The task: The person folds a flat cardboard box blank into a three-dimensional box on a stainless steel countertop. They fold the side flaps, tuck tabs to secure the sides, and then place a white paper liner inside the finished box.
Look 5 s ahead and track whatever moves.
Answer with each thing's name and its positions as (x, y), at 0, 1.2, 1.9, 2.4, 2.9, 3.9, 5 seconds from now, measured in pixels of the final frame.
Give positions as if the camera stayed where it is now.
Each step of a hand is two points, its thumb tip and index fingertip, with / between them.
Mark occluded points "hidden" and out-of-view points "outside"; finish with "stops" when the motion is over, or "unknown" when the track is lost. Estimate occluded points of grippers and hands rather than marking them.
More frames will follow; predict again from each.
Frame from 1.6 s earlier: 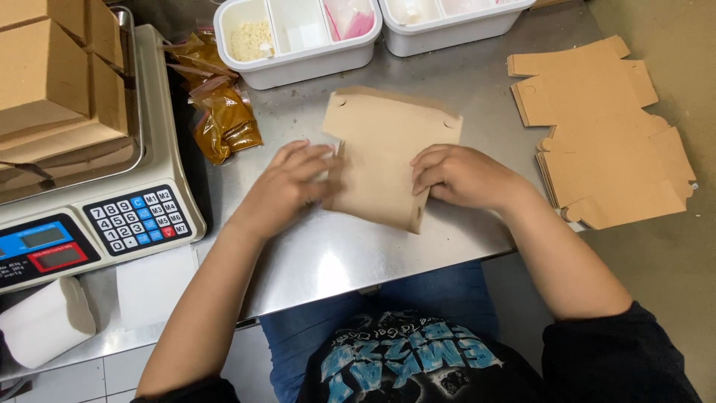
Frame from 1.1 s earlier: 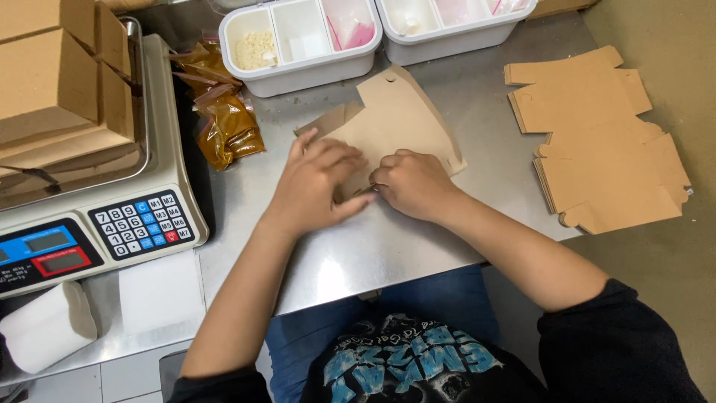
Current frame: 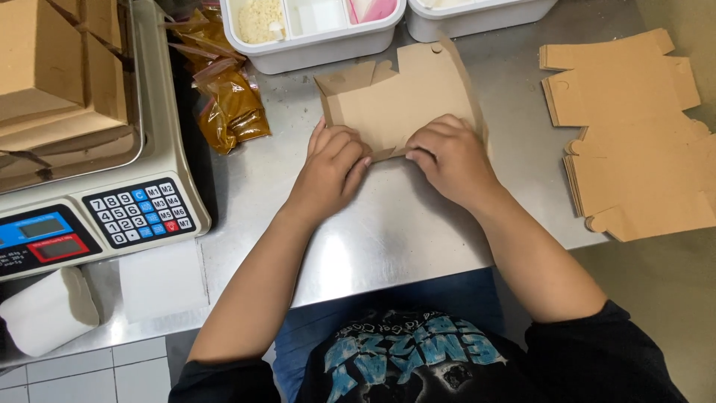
brown cardboard box blank: (397, 106) (395, 118) (398, 114) (397, 112) (394, 111) (409, 121) (372, 141)
left hand: (371, 158)/(369, 160) (368, 158)/(365, 163) (377, 163)/(372, 165) (384, 167)/(379, 168) (378, 172)/(372, 173) (392, 200)/(385, 175) (366, 169)/(358, 178)
right hand: (413, 153)/(410, 152) (388, 159)/(380, 168) (394, 157)/(393, 169) (386, 159)/(394, 173) (386, 165)/(396, 163) (413, 177)/(407, 183) (384, 223)/(386, 180)

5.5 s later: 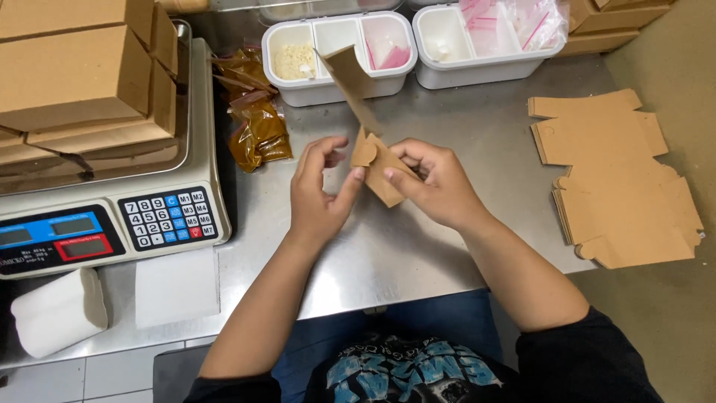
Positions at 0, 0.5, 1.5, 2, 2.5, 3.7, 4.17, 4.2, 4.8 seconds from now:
left hand: (362, 168)/(343, 139) (378, 185)/(360, 141) (379, 182)/(361, 153) (360, 168)/(358, 135) (359, 168)/(357, 127) (355, 164)/(357, 134) (364, 170)/(365, 143) (365, 170)/(366, 144) (359, 169)/(357, 153)
right hand: (387, 172)/(380, 165) (370, 181)/(364, 171) (388, 175)/(372, 183) (385, 167)/(371, 178) (388, 168)/(370, 172) (389, 164)/(371, 167) (387, 165)/(368, 165) (387, 165)/(367, 165) (385, 176)/(368, 168)

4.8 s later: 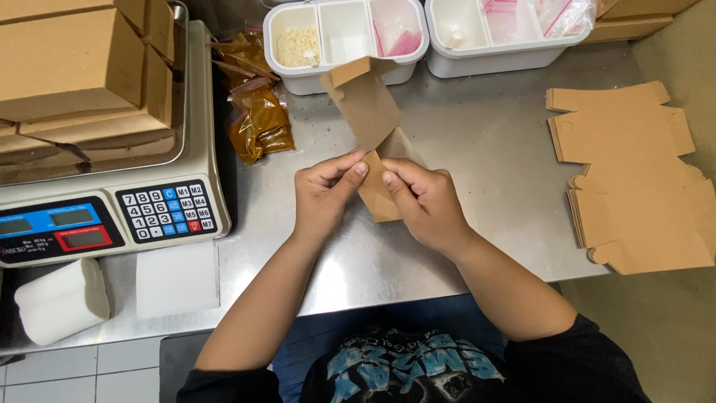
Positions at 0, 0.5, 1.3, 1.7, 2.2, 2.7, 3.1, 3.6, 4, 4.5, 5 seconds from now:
brown cardboard box blank: (377, 140) (383, 150) (386, 153) (382, 140) (382, 151) (374, 166) (376, 160) stops
left hand: (363, 166)/(362, 148) (340, 149)/(343, 172) (326, 156)/(315, 127) (420, 254)/(396, 174) (385, 224)/(410, 189) (337, 223)/(372, 188) (426, 207)/(417, 171) (422, 210)/(413, 169) stops
right hand: (390, 175)/(373, 166) (394, 165)/(395, 144) (435, 169)/(441, 164) (420, 157)/(428, 156) (435, 136)/(436, 128) (409, 219)/(411, 182) (418, 230)/(415, 191) (424, 187)/(423, 160) (423, 208)/(426, 179) (431, 195)/(430, 170) (421, 174)/(427, 166)

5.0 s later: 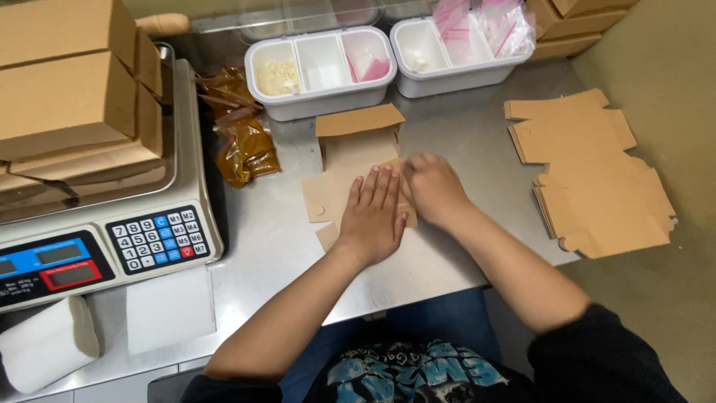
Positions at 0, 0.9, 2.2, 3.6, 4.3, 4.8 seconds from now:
right hand: (403, 181)/(408, 174) (412, 173)/(412, 173) (426, 198)/(423, 204) (417, 189)/(423, 199) (421, 186)/(425, 197) (413, 174)/(413, 180)

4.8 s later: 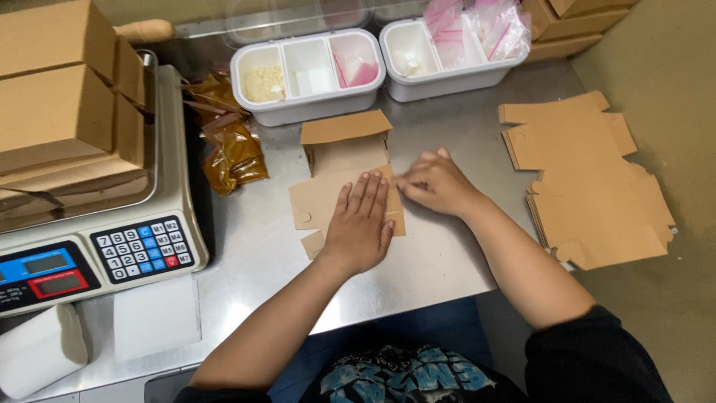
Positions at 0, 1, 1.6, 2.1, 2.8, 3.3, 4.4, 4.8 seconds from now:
left hand: (392, 221)/(384, 184) (312, 233)/(275, 221) (314, 239)/(330, 219) (292, 235)/(314, 221) (326, 260)/(327, 238) (322, 216)/(317, 210) (338, 203)/(320, 187) (333, 227)/(323, 208)
right hand: (398, 184)/(398, 189) (380, 211)/(378, 190) (344, 242)/(327, 205) (337, 248)/(332, 207) (339, 244)/(333, 207) (343, 246)/(337, 210) (339, 242)/(337, 208) (340, 241)/(335, 207)

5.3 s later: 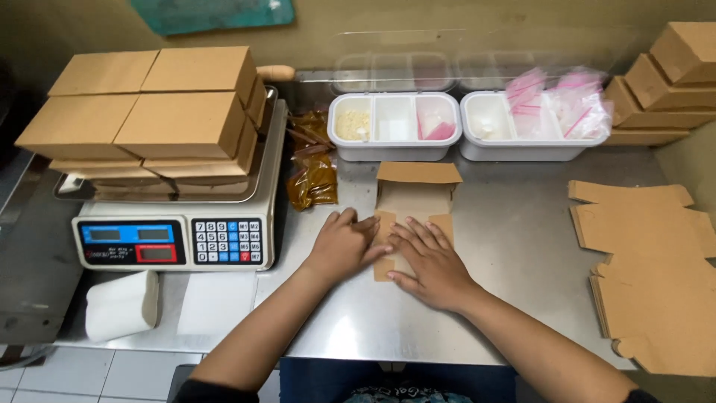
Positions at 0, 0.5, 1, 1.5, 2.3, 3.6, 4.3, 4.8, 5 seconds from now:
left hand: (390, 249)/(376, 232) (390, 257)/(374, 236) (392, 244)/(378, 226) (389, 256)/(372, 231) (405, 297)/(381, 272) (367, 289)/(385, 233) (390, 245)/(388, 237) (446, 254)/(444, 244) (449, 255)/(447, 242)
right hand: (387, 276)/(390, 244) (388, 275)/(390, 244) (387, 276)/(390, 245) (386, 276)/(388, 243) (388, 276)/(387, 241) (471, 259)/(449, 235) (460, 258)/(456, 235) (463, 244)/(459, 220) (464, 244)/(461, 220)

